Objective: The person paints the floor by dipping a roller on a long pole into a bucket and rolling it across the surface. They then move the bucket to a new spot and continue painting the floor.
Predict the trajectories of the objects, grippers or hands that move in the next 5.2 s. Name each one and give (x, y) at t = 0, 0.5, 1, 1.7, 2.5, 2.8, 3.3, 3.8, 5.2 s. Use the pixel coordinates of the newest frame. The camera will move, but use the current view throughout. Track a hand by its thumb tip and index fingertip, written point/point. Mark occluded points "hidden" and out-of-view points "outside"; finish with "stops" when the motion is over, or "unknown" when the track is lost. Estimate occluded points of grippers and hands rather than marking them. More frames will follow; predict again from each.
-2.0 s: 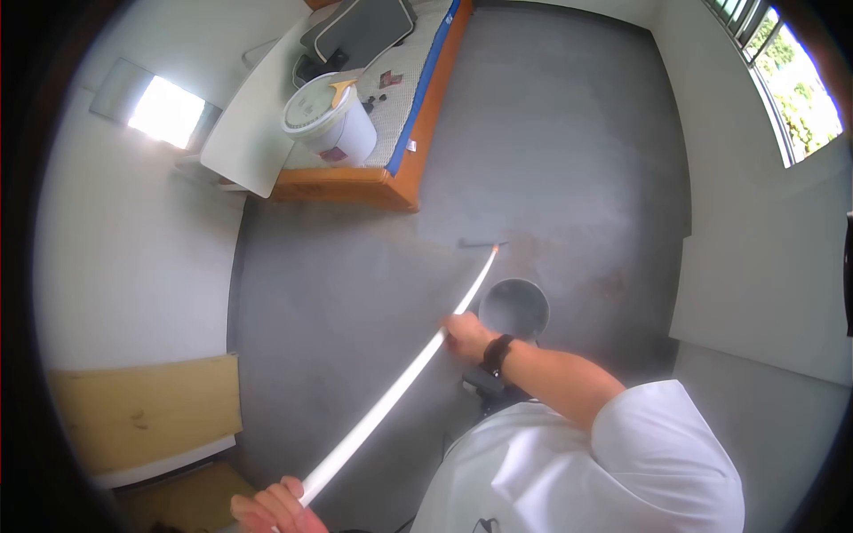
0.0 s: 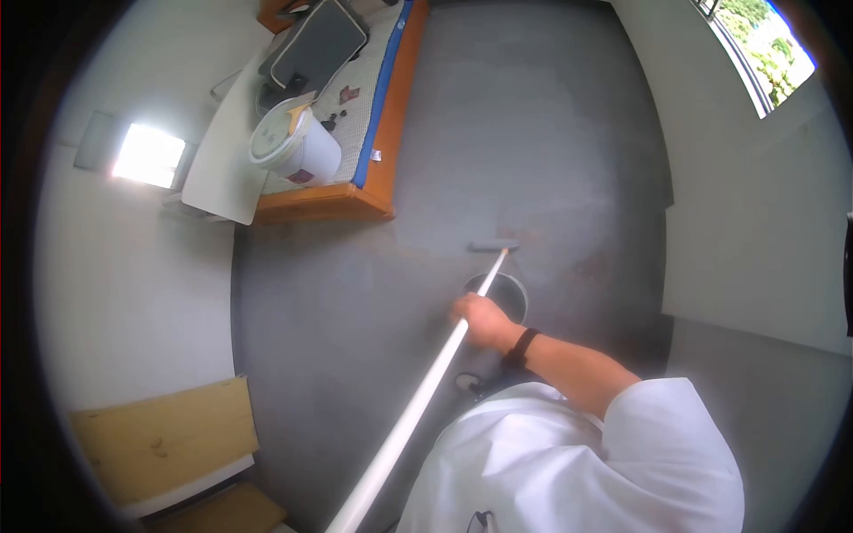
paint roller on long white pole: hidden (475, 287) (482, 305) (486, 352) (508, 280) (525, 281) (533, 327) (551, 302) (572, 270)

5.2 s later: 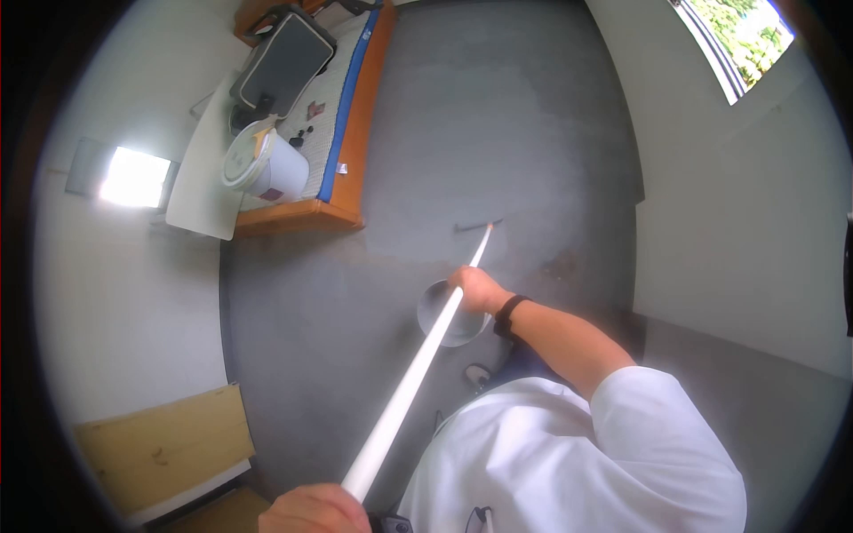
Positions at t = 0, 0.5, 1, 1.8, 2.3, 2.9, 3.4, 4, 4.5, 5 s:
paint roller on long white pole: (454, 298) (463, 314) (461, 310) (486, 364) (496, 431) (550, 332) (561, 326) (576, 317) (583, 317) (587, 329)
right hand: (454, 298)/(454, 290) (462, 311)/(461, 302) (457, 314)/(458, 307) (483, 342)/(480, 331) (493, 383)/(490, 376) (521, 318)/(522, 312) unknown

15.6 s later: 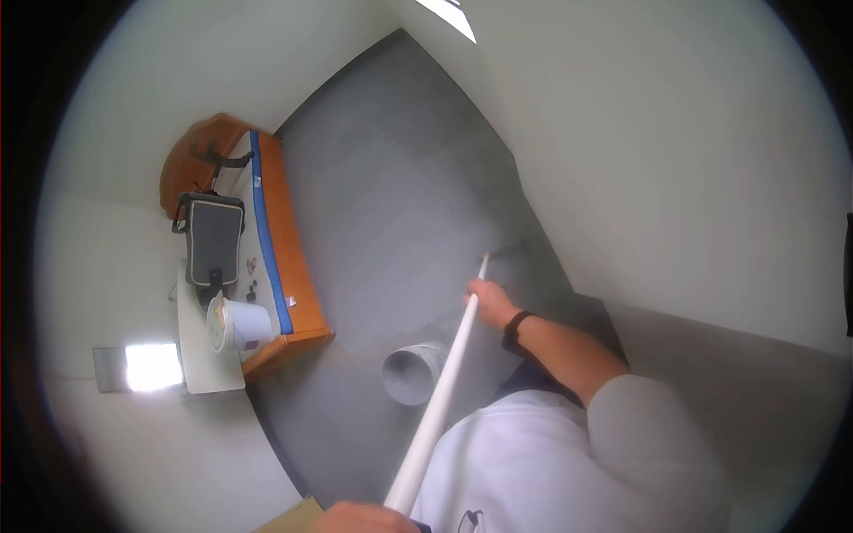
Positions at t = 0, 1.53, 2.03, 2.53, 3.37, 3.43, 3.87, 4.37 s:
paint roller on long white pole: (472, 306) hidden (385, 343) (288, 460) outside outside outside (260, 524)

